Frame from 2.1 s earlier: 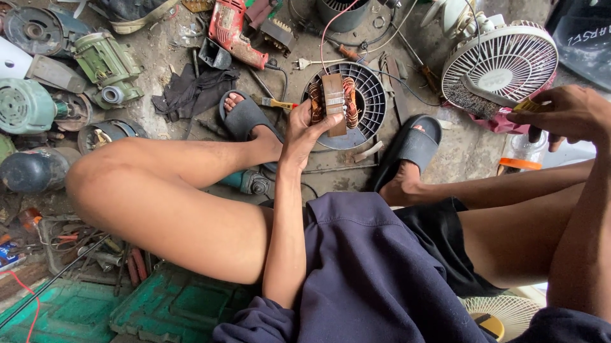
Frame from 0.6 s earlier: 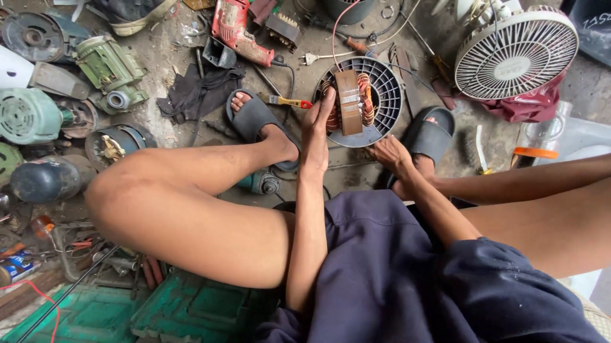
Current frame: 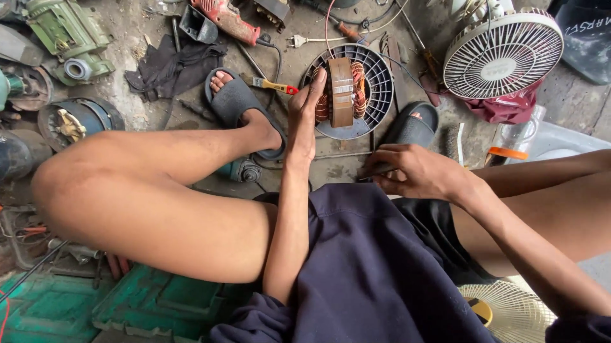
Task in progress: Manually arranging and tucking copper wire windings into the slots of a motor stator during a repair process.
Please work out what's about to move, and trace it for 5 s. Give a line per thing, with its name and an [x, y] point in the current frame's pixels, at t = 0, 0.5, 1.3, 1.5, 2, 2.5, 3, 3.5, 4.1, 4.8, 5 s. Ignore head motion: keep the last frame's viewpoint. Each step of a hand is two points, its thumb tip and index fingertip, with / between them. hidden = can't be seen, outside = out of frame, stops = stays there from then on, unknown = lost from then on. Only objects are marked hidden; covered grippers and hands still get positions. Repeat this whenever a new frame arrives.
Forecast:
small brown sandpaper strip: [379, 170] hidden hidden hidden [263, 134] [226, 90] [217, 58] hidden [252, 46] outside [261, 29]
left hand: [321, 81]/[328, 82] [321, 80]/[316, 111] [307, 71]/[311, 71] [341, 100]/[326, 82] [357, 128]/[341, 98] [357, 125]/[341, 105] [354, 126]/[339, 111] [357, 123]/[336, 113] [358, 125]/[339, 112] [360, 125]/[336, 116] [360, 124]/[338, 111]
right hand: [378, 182]/[366, 169] [387, 147]/[381, 139] [376, 87]/[377, 78] [375, 98]/[365, 91] [347, 108]/[347, 96] [346, 106]/[357, 96] [347, 110]/[359, 96] [363, 104]/[382, 93] [347, 102]/[365, 90] [370, 76]/[394, 68] [340, 87]/[367, 79]

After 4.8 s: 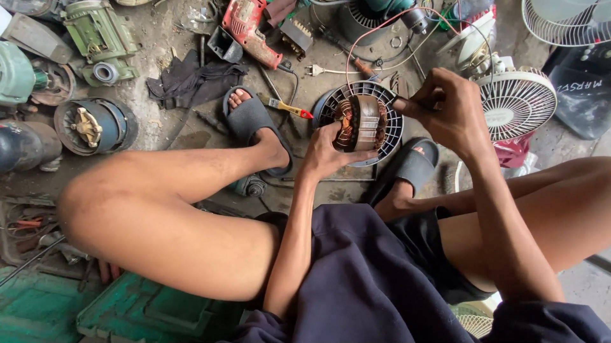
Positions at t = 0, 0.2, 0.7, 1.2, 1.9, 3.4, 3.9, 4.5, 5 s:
small brown sandpaper strip: [402, 95] [375, 109] hidden hidden hidden hidden hidden hidden [418, 95]
left hand: [379, 156]/[355, 144] [378, 154]/[357, 139] [378, 149]/[356, 140] [371, 142]/[357, 136] [366, 144]/[353, 141] [370, 155]/[356, 143] [367, 146]/[356, 137] [369, 145]/[355, 136] [372, 153]/[359, 122]
right hand: [392, 112]/[415, 107] [363, 117]/[389, 114] [363, 122]/[391, 122] [358, 115]/[385, 122] [355, 132]/[380, 134] [364, 126]/[387, 127] [361, 127]/[380, 129] [365, 125]/[389, 128] [420, 86]/[444, 98]

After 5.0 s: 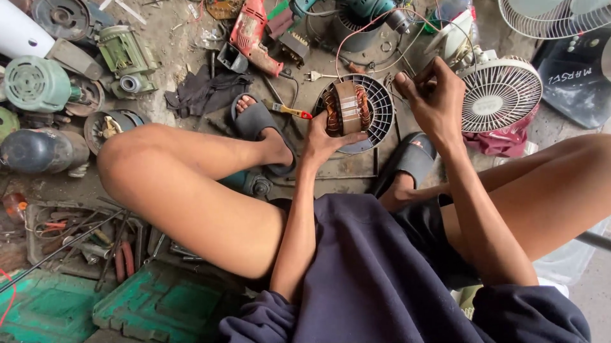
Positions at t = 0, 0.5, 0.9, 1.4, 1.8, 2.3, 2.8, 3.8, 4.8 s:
small brown sandpaper strip: [396, 86] [382, 97] [354, 111] hidden hidden hidden hidden [369, 95] [362, 114]
left hand: [362, 139]/[349, 115] [360, 140]/[346, 120] [359, 132]/[348, 116] [355, 130]/[345, 112] [351, 129]/[343, 111] [355, 124]/[342, 117] [363, 108]/[349, 101] [360, 137]/[346, 104] [360, 139]/[345, 103]
right hand: [397, 78]/[418, 85] [377, 96]/[389, 95] [343, 109]/[362, 109] [345, 96]/[361, 101] [339, 104]/[361, 107] [340, 104]/[359, 109] [350, 94]/[370, 102] [362, 99]/[368, 92] [357, 117]/[368, 103]

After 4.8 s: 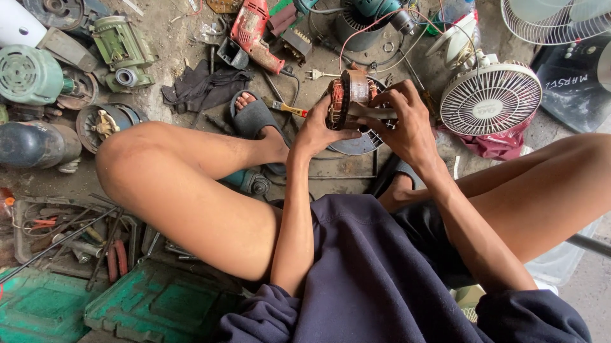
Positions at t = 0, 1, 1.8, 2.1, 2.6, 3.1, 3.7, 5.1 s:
copper-wound motor stator: [351, 100] [352, 105] [347, 106] [342, 106] [341, 109] [354, 113] [353, 112] [362, 110]
small brown sandpaper strip: [368, 112] [365, 96] [353, 102] [347, 105] [355, 112] [363, 119] [362, 110] [370, 111]
left hand: [365, 138]/[350, 100] [366, 132]/[353, 104] [365, 135]/[346, 102] [364, 135]/[351, 112] [365, 138]/[353, 117] [367, 142]/[355, 120] [369, 140]/[357, 115] [381, 139]/[371, 122]
right hand: [363, 115]/[375, 102] [370, 100]/[373, 95] [359, 104]/[363, 99] [350, 104]/[354, 101] [345, 108]/[351, 106] [360, 109]/[363, 109] [369, 114]/[371, 107] [372, 112]/[377, 110]

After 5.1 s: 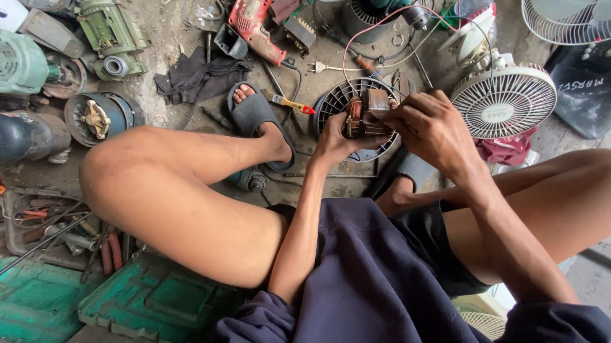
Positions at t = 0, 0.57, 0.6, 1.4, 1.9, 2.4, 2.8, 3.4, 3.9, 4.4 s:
copper-wound motor stator: [368, 112] [365, 112] [367, 113] [362, 112] [361, 112] [365, 113] [360, 115] [367, 116] [366, 111] [355, 111]
small brown sandpaper strip: [378, 116] [372, 114] [374, 118] [370, 112] [355, 119] [368, 120] [351, 123] [370, 123] [370, 118] [349, 117]
left hand: [388, 145]/[377, 125] [383, 143]/[374, 122] [383, 145]/[374, 123] [378, 137]/[372, 116] [379, 143]/[371, 125] [381, 144]/[374, 129] [378, 144]/[370, 127] [378, 147]/[369, 134] [379, 145]/[373, 126] [376, 142]/[367, 127]
right hand: [380, 117]/[385, 116] [374, 115]/[379, 115] [375, 118]/[379, 118] [389, 113]/[384, 107] [363, 118]/[371, 120] [367, 119]/[372, 119] [362, 122]/[366, 122] [373, 123]/[378, 123] [369, 119]/[374, 118] [360, 117]/[366, 117]

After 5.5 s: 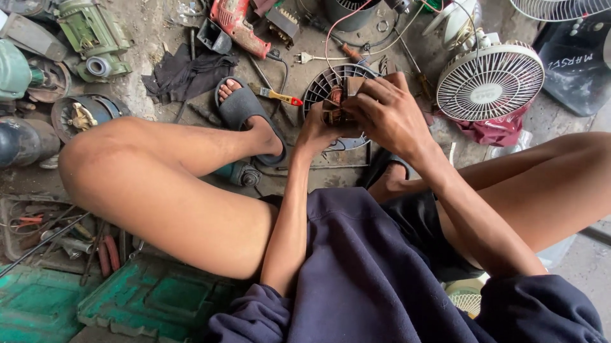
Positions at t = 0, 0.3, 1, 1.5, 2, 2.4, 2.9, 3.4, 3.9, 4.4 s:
small brown sandpaper strip: [335, 106] [330, 107] [352, 109] [336, 109] [335, 108] [330, 109] [331, 108] [351, 105] [345, 102] [334, 105]
right hand: [344, 105]/[350, 106] [344, 108]/[349, 108] [354, 111]/[360, 109] [345, 107]/[351, 107] [348, 109]/[355, 111] [341, 109]/[347, 109] [344, 110]/[347, 111] [357, 107]/[362, 109] [354, 106]/[360, 106] [342, 107]/[348, 108]

